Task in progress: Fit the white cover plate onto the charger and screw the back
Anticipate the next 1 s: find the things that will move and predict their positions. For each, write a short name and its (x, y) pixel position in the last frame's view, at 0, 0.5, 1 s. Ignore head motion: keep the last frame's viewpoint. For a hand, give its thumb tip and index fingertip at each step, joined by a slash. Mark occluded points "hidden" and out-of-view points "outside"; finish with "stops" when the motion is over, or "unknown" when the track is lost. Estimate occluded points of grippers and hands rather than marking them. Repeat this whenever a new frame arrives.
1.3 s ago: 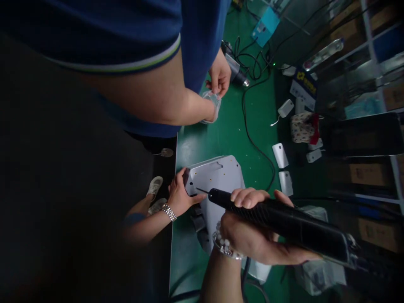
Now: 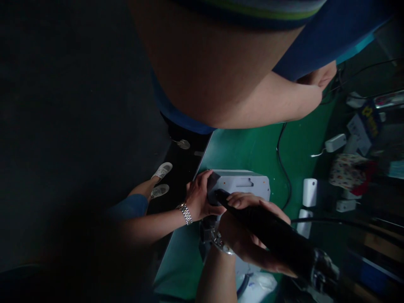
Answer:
black electric screwdriver: (275, 237) (247, 218) (239, 214)
left hand: (226, 215)/(211, 171) (221, 210)/(205, 184) (219, 209)/(206, 184)
right hand: (289, 259)/(274, 209) (251, 237)/(252, 208) (241, 217)/(232, 211)

